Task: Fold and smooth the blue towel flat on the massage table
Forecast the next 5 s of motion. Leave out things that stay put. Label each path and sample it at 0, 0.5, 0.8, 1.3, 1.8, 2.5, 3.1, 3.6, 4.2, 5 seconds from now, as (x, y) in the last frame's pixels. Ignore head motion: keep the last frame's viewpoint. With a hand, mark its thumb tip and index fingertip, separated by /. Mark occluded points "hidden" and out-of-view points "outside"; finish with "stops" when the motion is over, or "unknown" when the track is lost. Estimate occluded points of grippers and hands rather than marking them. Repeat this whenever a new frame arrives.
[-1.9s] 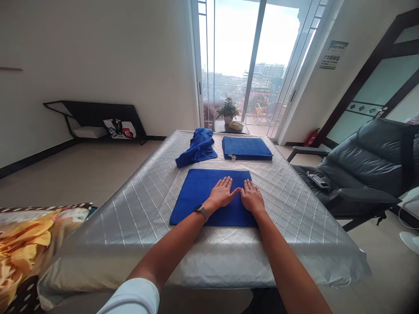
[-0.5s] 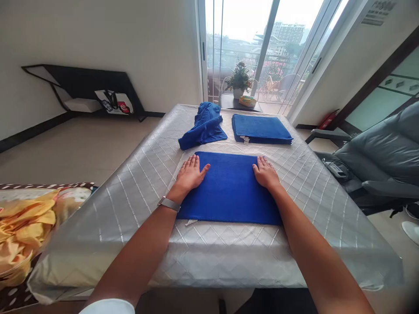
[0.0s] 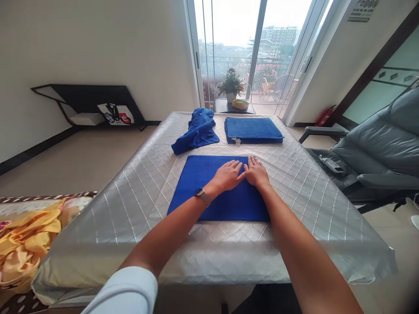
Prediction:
left hand: (245, 172)/(241, 164) (227, 161)/(220, 156) (205, 161)/(197, 155) (204, 160)/(197, 155) (200, 161)/(197, 154) (236, 177)/(236, 167) unknown

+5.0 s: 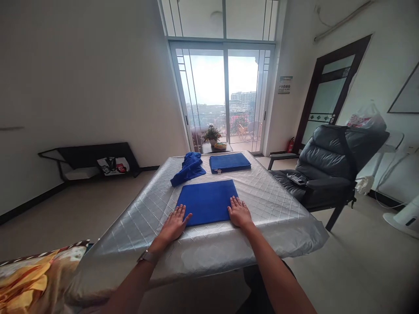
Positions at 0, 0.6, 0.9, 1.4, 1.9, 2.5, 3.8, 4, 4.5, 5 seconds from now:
left hand: (191, 217)/(186, 208) (191, 215)/(186, 206) (191, 215)/(185, 206) (191, 214)/(185, 206) (192, 216)/(184, 207) (231, 208)/(226, 200) (190, 215)/(181, 208) (190, 215)/(182, 208) (190, 215)/(183, 208) (189, 214)/(185, 208)

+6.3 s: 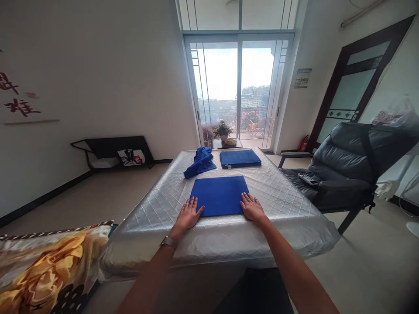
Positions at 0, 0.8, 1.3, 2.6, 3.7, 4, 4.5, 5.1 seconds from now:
left hand: (202, 208)/(197, 199) (200, 204)/(193, 199) (238, 197)/(234, 192) (203, 197)/(196, 191) (205, 201)/(196, 194) (205, 201)/(196, 194) (236, 197)/(229, 190) (214, 193)/(208, 188)
right hand: (241, 202)/(242, 194) (239, 196)/(241, 189) stops

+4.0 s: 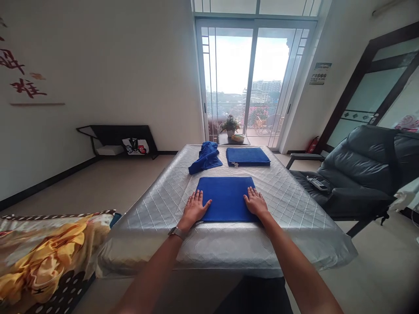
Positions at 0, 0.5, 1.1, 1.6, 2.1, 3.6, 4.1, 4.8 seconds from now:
left hand: (210, 200)/(201, 192) (243, 199)/(236, 190) (219, 192)/(213, 186) (211, 193)/(203, 187) (212, 194)/(203, 187) (209, 184)/(202, 180) (206, 183)/(199, 179) (249, 183)/(248, 179)
right hand: (244, 195)/(248, 188) (245, 196)/(248, 188) (245, 195)/(248, 188) (245, 193)/(247, 187) (244, 188)/(247, 182) (244, 185)/(246, 180) stops

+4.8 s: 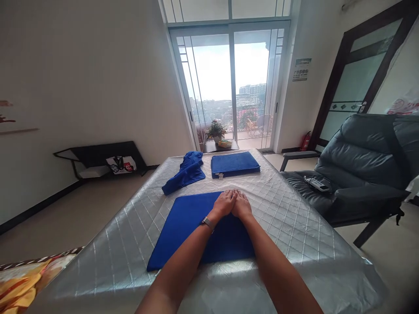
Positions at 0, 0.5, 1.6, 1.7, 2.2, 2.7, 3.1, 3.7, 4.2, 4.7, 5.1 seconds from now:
left hand: (236, 198)/(235, 192) (192, 203)/(184, 197) (189, 203)/(187, 192) (204, 205)/(204, 195) (211, 225)/(206, 212) (186, 233)/(179, 221) (191, 230)/(184, 219) (218, 235)/(216, 220) (176, 239)/(173, 227) (175, 237)/(171, 228) (170, 239)/(171, 232)
right hand: (231, 200)/(231, 190) (229, 197)/(233, 190) (231, 216)/(236, 205) (231, 216)/(236, 205) (232, 216)/(236, 204) (232, 222)/(234, 208) (228, 233)/(234, 217) (230, 232)/(234, 217) (230, 233)/(234, 217) (230, 232)/(235, 217) (230, 228)/(234, 214)

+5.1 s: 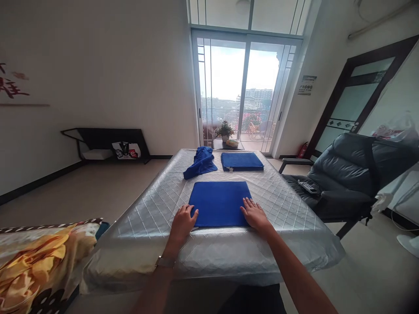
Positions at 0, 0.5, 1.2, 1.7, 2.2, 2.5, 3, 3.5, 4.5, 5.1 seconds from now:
left hand: (196, 209)/(195, 206) (195, 210)/(194, 208) (213, 207)/(214, 204) (236, 204)/(233, 196) (201, 203)/(194, 196) (202, 204)/(194, 196) (202, 204)/(195, 196) (202, 205)/(194, 197) (206, 194)/(200, 189) (201, 194)/(194, 190)
right hand: (241, 207)/(243, 199) (241, 201)/(244, 194) (240, 201)/(243, 193) (241, 201)/(243, 194) (241, 201)/(243, 193) (241, 201)/(243, 193) (240, 194)/(243, 188) (239, 195)/(243, 188) (240, 195)/(243, 189) (241, 190)/(243, 184)

